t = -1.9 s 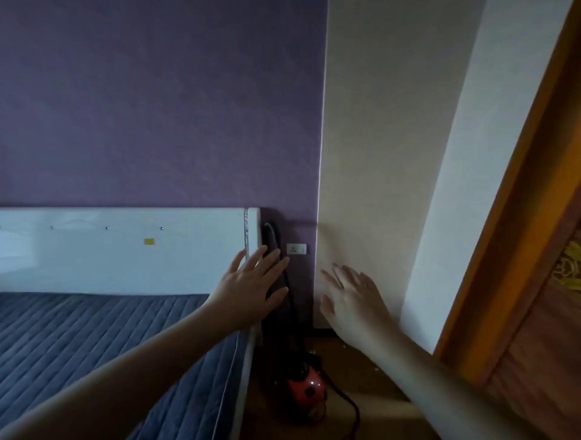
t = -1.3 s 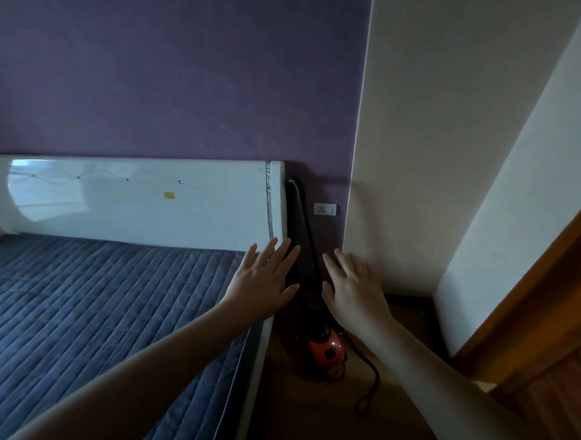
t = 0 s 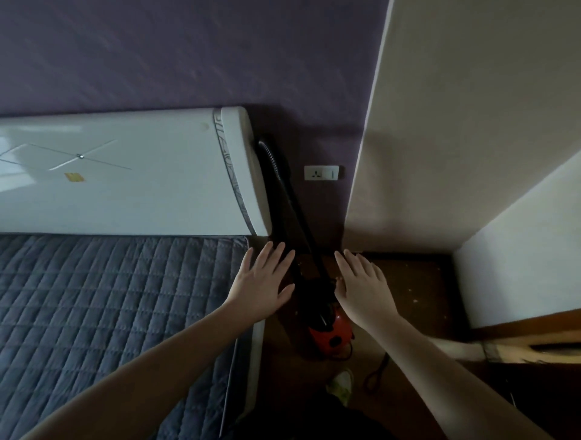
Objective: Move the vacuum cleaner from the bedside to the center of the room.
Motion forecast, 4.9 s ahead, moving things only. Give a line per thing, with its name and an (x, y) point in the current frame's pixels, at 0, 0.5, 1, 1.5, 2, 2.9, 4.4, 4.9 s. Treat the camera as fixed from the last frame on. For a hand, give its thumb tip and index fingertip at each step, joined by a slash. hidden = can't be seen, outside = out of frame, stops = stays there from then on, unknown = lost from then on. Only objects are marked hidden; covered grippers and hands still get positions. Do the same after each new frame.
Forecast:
red and black vacuum cleaner body: (329, 327) (329, 327) (329, 327) (329, 327) (329, 327) (329, 327) (325, 311) (326, 314)
black power cord: (379, 370) (379, 370) (379, 370) (379, 370) (379, 370) (356, 315) (323, 291) (323, 298)
left hand: (293, 282)/(289, 249) (300, 266)/(299, 245) (309, 259)/(315, 240) (316, 279)/(322, 267) (317, 283)/(326, 275) (323, 297)/(330, 288) (326, 267)/(333, 258) unknown
right hand: (337, 278)/(339, 247) (335, 274)/(341, 254) (327, 288)/(335, 272) (335, 301)/(340, 289) (347, 315)/(350, 306) (354, 323)/(356, 326) (322, 297)/(320, 296) (317, 309)/(320, 308)

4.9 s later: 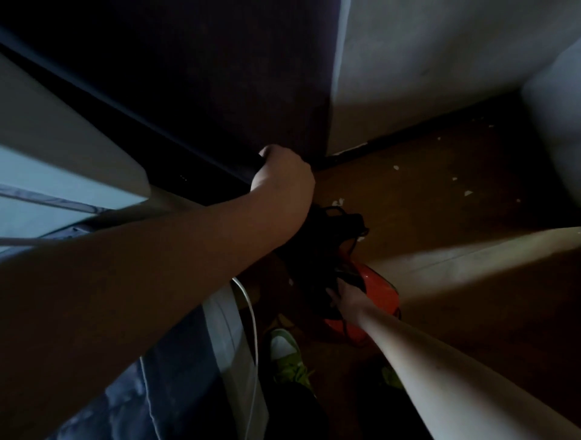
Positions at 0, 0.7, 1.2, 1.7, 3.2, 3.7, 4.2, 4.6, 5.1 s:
red and black vacuum cleaner body: (352, 295) (444, 345) hidden hidden hidden hidden hidden hidden hidden
black vacuum wand with floor nozzle: (250, 170) (261, 159) hidden hidden hidden hidden hidden hidden hidden
black power cord: (340, 277) (409, 293) outside outside hidden hidden hidden hidden hidden
right hand: (330, 290)/(332, 279) (434, 311)/(454, 333) unknown

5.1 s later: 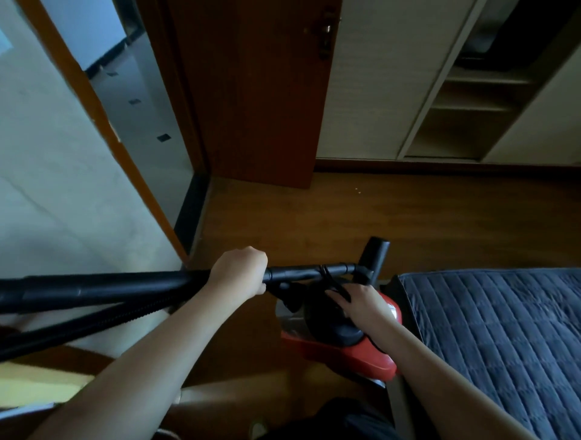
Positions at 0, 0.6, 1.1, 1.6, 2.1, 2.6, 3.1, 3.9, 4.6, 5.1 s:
red and black vacuum cleaner body: (340, 328) (362, 226) (374, 175) (405, 149) (464, 150) (497, 143) (536, 136) outside outside outside
black vacuum wand with floor nozzle: (195, 282) (254, 194) (288, 140) (344, 106) (412, 101) (455, 99) (501, 90) outside outside outside
black power cord: (332, 283) (353, 201) (372, 154) (414, 132) (477, 136) (515, 133) (561, 128) outside outside outside
left hand: (262, 280)/(254, 271) (303, 195)/(298, 189) (328, 147)/(325, 143) (377, 116)/(375, 112) (443, 115)/(442, 112) (484, 113)/(483, 111) (531, 105)/(529, 103) outside outside outside
right hand: (328, 291)/(335, 299) (350, 205)/(353, 209) (369, 155)/(371, 159) (408, 132)/(411, 141) (470, 136)/(471, 144) (507, 132)/(507, 138) (550, 126)/(550, 134) outside outside outside

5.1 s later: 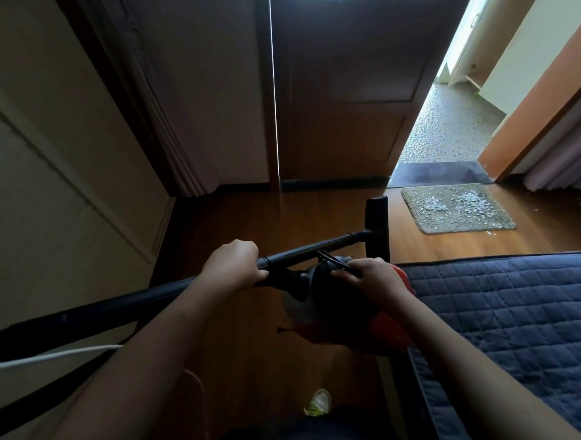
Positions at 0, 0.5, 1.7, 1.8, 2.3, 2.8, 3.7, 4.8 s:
red and black vacuum cleaner body: (347, 308) (339, 220) (422, 145) (429, 142) (453, 124) (491, 126) outside outside
black vacuum wand with floor nozzle: (191, 289) (224, 196) (347, 106) (355, 102) (397, 89) (445, 85) (533, 90) outside
black power cord: (336, 261) (332, 187) (421, 129) (429, 124) (462, 113) (506, 115) outside outside
left hand: (267, 269)/(256, 267) (280, 188)/(272, 187) (384, 112)/(379, 112) (392, 109)/(387, 108) (428, 96)/(424, 96) (475, 94)/(470, 94) (563, 98)/(558, 94) outside
right hand: (335, 274)/(343, 279) (330, 194)/(337, 200) (417, 129)/(420, 138) (426, 124)/(428, 134) (459, 111)/(460, 123) (504, 113)/(504, 124) outside outside

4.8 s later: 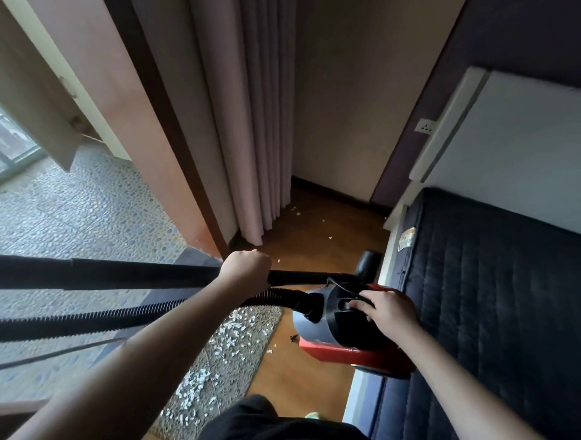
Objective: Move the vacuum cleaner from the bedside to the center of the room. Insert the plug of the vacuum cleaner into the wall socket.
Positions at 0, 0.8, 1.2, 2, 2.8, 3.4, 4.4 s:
red and black vacuum cleaner body: (352, 328) (345, 237) (346, 211) (355, 150) (331, 216) (327, 245) (324, 252)
black vacuum wand with floor nozzle: (209, 277) (230, 217) (242, 206) (271, 166) (278, 213) (282, 235) (278, 236)
black power cord: (347, 289) (338, 218) (339, 194) (345, 142) (323, 214) (307, 242) (303, 248)
left hand: (265, 277)/(260, 269) (275, 209)/(266, 206) (285, 195)/(277, 192) (302, 149)/(289, 155) (288, 205)/(283, 210) (287, 229)/(282, 234) (282, 236)/(277, 237)
right hand: (349, 298)/(359, 309) (340, 224)/(348, 229) (341, 196)/(349, 201) (348, 142)/(349, 145) (329, 215)/(331, 218) (331, 244)/(331, 246) (328, 254)/(326, 255)

